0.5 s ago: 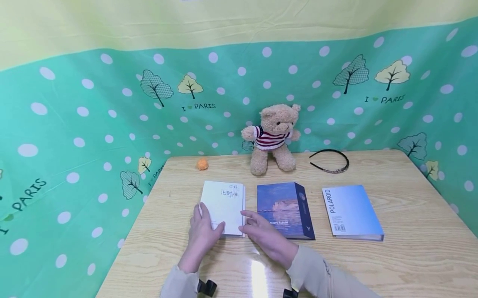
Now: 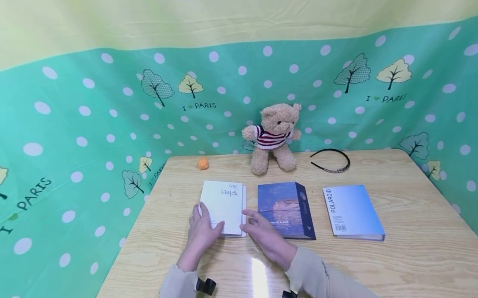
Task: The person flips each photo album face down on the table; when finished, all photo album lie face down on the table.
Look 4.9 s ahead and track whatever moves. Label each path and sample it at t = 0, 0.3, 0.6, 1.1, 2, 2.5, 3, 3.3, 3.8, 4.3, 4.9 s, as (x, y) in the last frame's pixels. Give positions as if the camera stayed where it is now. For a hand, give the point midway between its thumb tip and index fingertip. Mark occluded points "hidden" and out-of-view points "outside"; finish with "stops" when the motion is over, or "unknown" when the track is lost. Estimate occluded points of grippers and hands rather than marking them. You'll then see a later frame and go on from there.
left hand: (208, 214) (207, 214) (206, 214) (204, 214) (224, 214) (227, 216) (225, 212) (223, 211) (217, 208) (208, 210) (200, 209)
right hand: (239, 220) (238, 220) (239, 219) (238, 218) (241, 216) (240, 215) (241, 211) (234, 215) (226, 227) (226, 233) (230, 226)

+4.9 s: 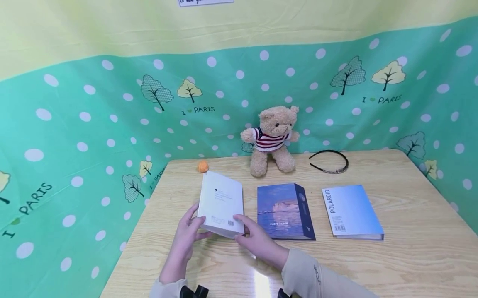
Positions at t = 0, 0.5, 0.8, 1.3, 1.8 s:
left hand: (200, 211) (200, 216) (205, 216) (208, 223) (208, 225)

